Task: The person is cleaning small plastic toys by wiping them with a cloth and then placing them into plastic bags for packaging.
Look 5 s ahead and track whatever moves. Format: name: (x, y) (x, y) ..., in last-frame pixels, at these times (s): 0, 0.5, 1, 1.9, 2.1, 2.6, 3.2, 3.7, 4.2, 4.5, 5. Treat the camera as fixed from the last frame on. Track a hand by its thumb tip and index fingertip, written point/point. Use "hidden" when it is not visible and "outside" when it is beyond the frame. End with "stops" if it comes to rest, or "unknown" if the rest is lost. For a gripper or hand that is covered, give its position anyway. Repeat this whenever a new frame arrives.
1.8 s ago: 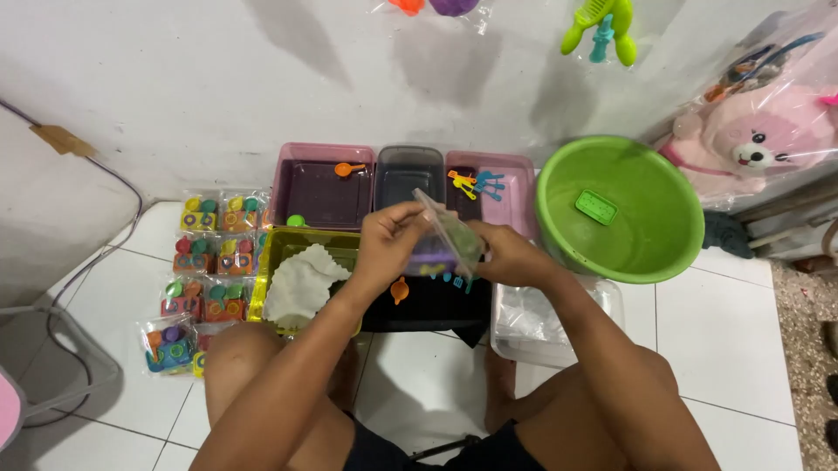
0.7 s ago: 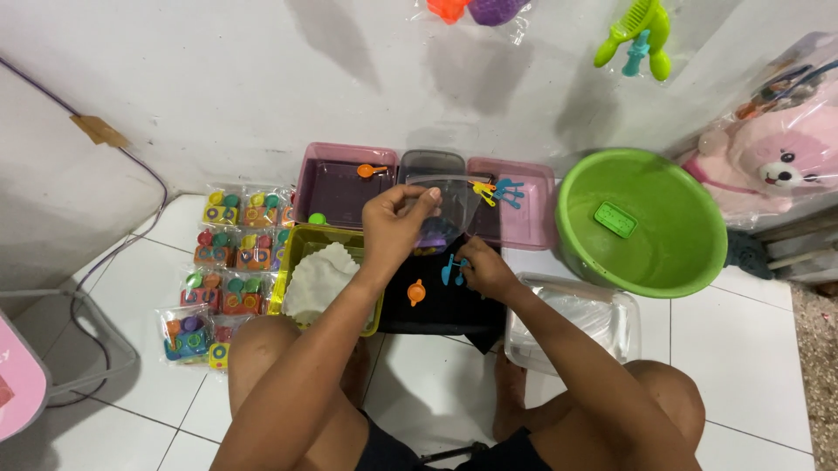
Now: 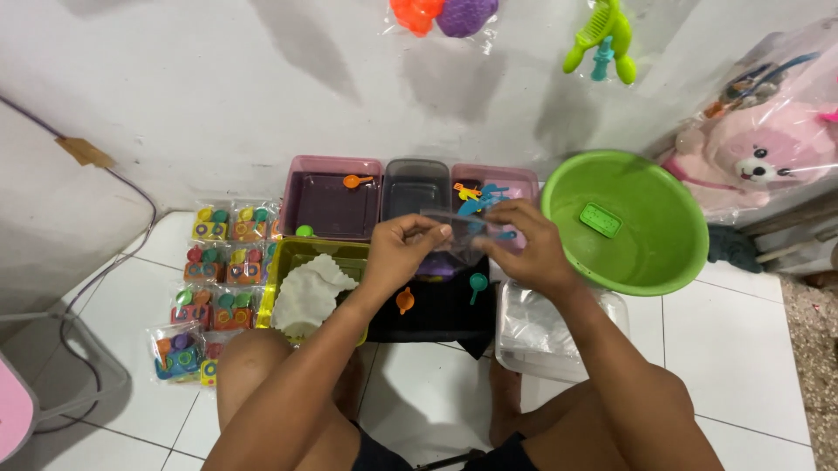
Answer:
clear plastic bag with purple toy stove: (452, 243) (472, 238) (455, 228) (465, 240) (466, 246) (463, 250) (452, 236) (447, 230) (488, 215) (493, 211) (481, 232)
blue toy utensil set: (482, 217) (496, 214) (530, 183) (491, 209) (480, 223) (473, 242) (467, 220) (467, 225) (500, 211) (507, 213) (489, 248)
left hand: (451, 233)/(449, 229) (451, 229)/(463, 221) (437, 219)/(445, 211) (448, 229)/(456, 223) (451, 234)/(459, 227) (452, 234)/(460, 226) (433, 212)/(445, 204) (438, 222)/(433, 189) (464, 268)/(473, 251) stops
right hand: (475, 244)/(484, 221) (498, 215)/(501, 216) (546, 187)/(549, 179) (502, 215)/(499, 215) (497, 220)/(492, 221) (489, 238)/(481, 238) (452, 261)/(457, 220) (449, 252)/(450, 236) (477, 234)/(480, 214) (491, 213)/(492, 211) (500, 207)/(486, 200)

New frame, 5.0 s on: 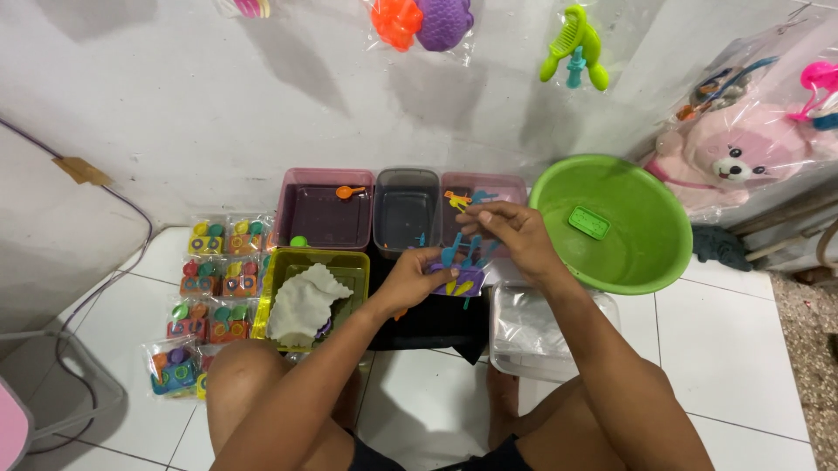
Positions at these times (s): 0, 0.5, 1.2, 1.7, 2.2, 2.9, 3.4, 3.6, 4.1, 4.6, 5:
clear plastic bag with purple toy stove: (467, 238) (450, 217) (436, 199) (443, 202) (454, 206) (467, 213) (470, 226) (468, 211) (460, 213) (464, 213) (462, 226)
blue toy utensil set: (467, 251) (454, 233) (449, 229) (447, 231) (455, 235) (466, 237) (469, 239) (464, 234) (457, 239) (459, 242) (457, 251)
left hand: (456, 274)/(461, 261) (448, 261)/(450, 244) (446, 257)/(449, 243) (447, 259)/(450, 248) (445, 267)/(453, 242) (442, 265)/(451, 254) (445, 268)/(456, 254) (445, 261)/(453, 244) (440, 260)/(446, 246) (439, 260)/(447, 241) (436, 261)/(450, 237)
right hand: (484, 213)/(471, 207) (477, 245)/(476, 236) (466, 228)/(467, 230) (465, 231)/(468, 229) (471, 225)/(480, 234) (460, 236)/(469, 234) (455, 246)/(462, 234) (461, 227)/(465, 219) (475, 219)/(474, 219) stops

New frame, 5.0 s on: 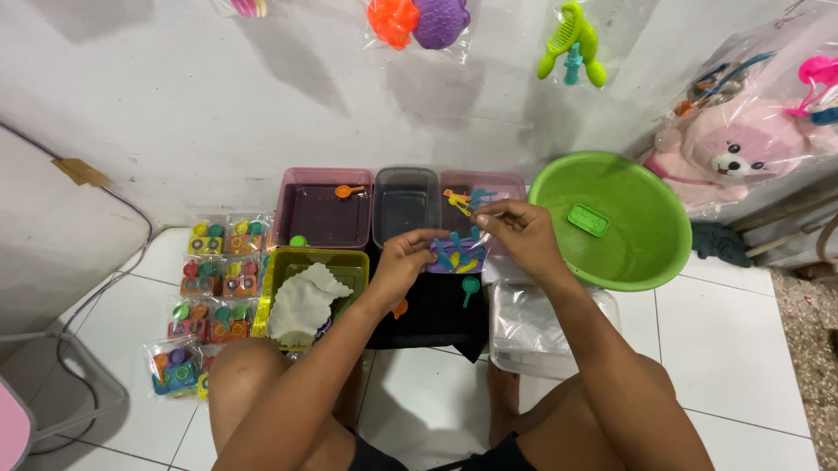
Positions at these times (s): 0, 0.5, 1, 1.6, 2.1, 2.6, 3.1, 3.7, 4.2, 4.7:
clear plastic bag with purple toy stove: (462, 222) (425, 199) (424, 207) (413, 197) (438, 204) (427, 197) (450, 210) (421, 208) (446, 221) (431, 250)
blue toy utensil set: (457, 247) (442, 236) (437, 241) (433, 245) (445, 248) (436, 245) (454, 250) hidden hidden hidden
left hand: (436, 258)/(450, 233) (424, 228)/(428, 218) (427, 219)/(427, 230) (436, 225)/(426, 230) (440, 237)/(446, 225) (431, 223)/(429, 222) (442, 231)/(446, 218) (404, 220)/(406, 211) (449, 251)/(435, 219) (422, 229)/(426, 222)
right hand: (477, 220)/(477, 210) (468, 246)/(469, 216) (454, 260)/(454, 230) (456, 261)/(450, 226) (462, 229)/(458, 230) (463, 231)/(457, 225) (469, 226)/(469, 217) (451, 251)/(454, 237) (452, 224)/(443, 216) (466, 272)/(456, 238)

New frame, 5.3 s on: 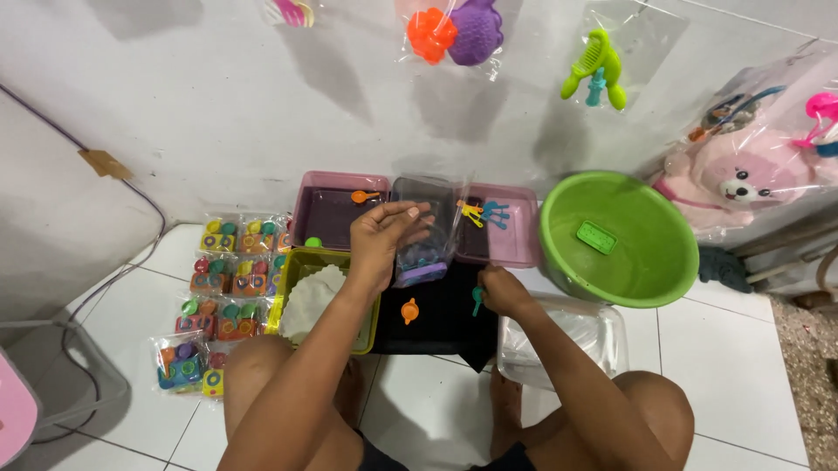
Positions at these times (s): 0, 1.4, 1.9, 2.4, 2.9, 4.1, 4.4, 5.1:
clear plastic bag with purple toy stove: (428, 233) (473, 273) (476, 269) (467, 267) (468, 257) (451, 208) stops
teal toy pan: (478, 297) (545, 220) (518, 237) (499, 243) (484, 265) (459, 240) (464, 233) (462, 229)
left hand: (415, 211)/(415, 205) (473, 260)/(472, 254) (469, 257)/(469, 252) (463, 254)/(463, 249) (457, 243)/(457, 237) (451, 254)/(450, 238) (453, 240)/(453, 233) (450, 237)/(450, 230)
right hand: (484, 294)/(482, 287) (543, 213)/(553, 210) (514, 231)/(517, 222) (502, 243)/(501, 228) (493, 265)/(506, 210) (476, 263)/(483, 237) (483, 257)/(496, 231) (478, 254)/(493, 238)

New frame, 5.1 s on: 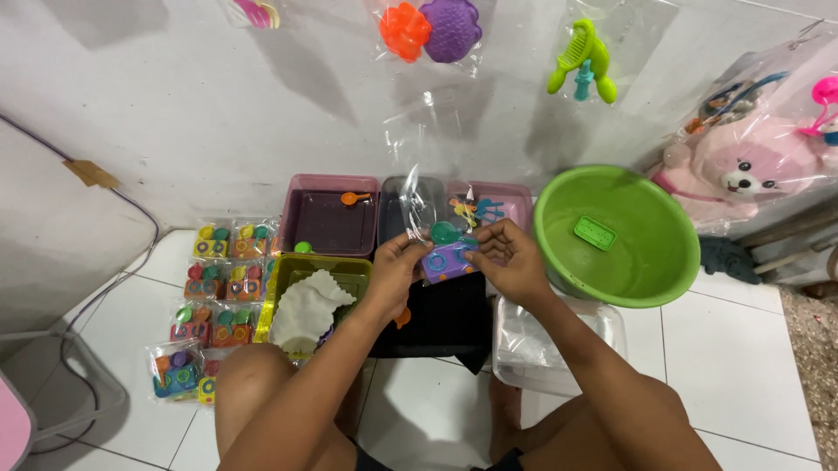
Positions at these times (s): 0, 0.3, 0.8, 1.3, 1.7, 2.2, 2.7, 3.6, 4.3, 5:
clear plastic bag with purple toy stove: (437, 209) (437, 209) (439, 221) (444, 223) (441, 224) (441, 224) (440, 229) (450, 249) (423, 230) (413, 243)
teal toy pan: (444, 234) (443, 237) (443, 233) (449, 240) (450, 240) (458, 238) (454, 245) (467, 266) (412, 249) (413, 263)
left hand: (434, 242)/(435, 234) (431, 238)/(433, 238) (431, 238)/(432, 239) (442, 245)/(440, 242) (436, 243)/(436, 242) (439, 241)/(440, 237) (442, 245)/(441, 239) (433, 231)/(442, 222) (413, 221)/(414, 211) (409, 225)/(414, 219)
right hand: (465, 257)/(480, 240) (461, 261)/(473, 249) (461, 265)/(468, 251) (464, 264)/(473, 232) (467, 261)/(468, 232) (468, 251)/(469, 242) (464, 269)/(469, 239) (469, 252)/(473, 245) (440, 316)/(444, 305) (405, 326)/(408, 314)

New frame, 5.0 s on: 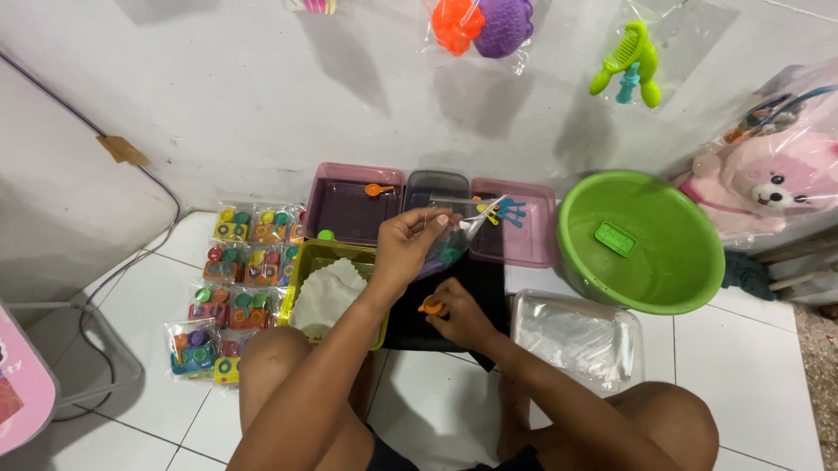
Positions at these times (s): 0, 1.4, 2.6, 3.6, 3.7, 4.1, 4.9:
clear plastic bag with purple toy stove: (449, 235) (487, 277) (494, 280) (483, 276) (483, 276) (499, 266) (499, 269)
teal toy pan: (448, 255) (486, 290) (495, 298) (492, 296) (493, 296) (502, 287) (501, 292)
orange toy pot: (431, 307) (526, 243) (525, 256) (522, 252) (520, 250) (525, 249) (514, 281)
left hand: (447, 216)/(452, 211) (490, 263)/(493, 255) (494, 262)/(497, 255) (481, 244)/(485, 239) (480, 245)/(483, 238) (502, 270)/(492, 235) (498, 278)/(499, 253)
right hand: (427, 318)/(430, 307) (506, 256)/(508, 244) (523, 243)/(515, 244) (495, 282)/(507, 236) (500, 268)/(508, 234) (519, 243)/(519, 234) (520, 245)/(516, 238)

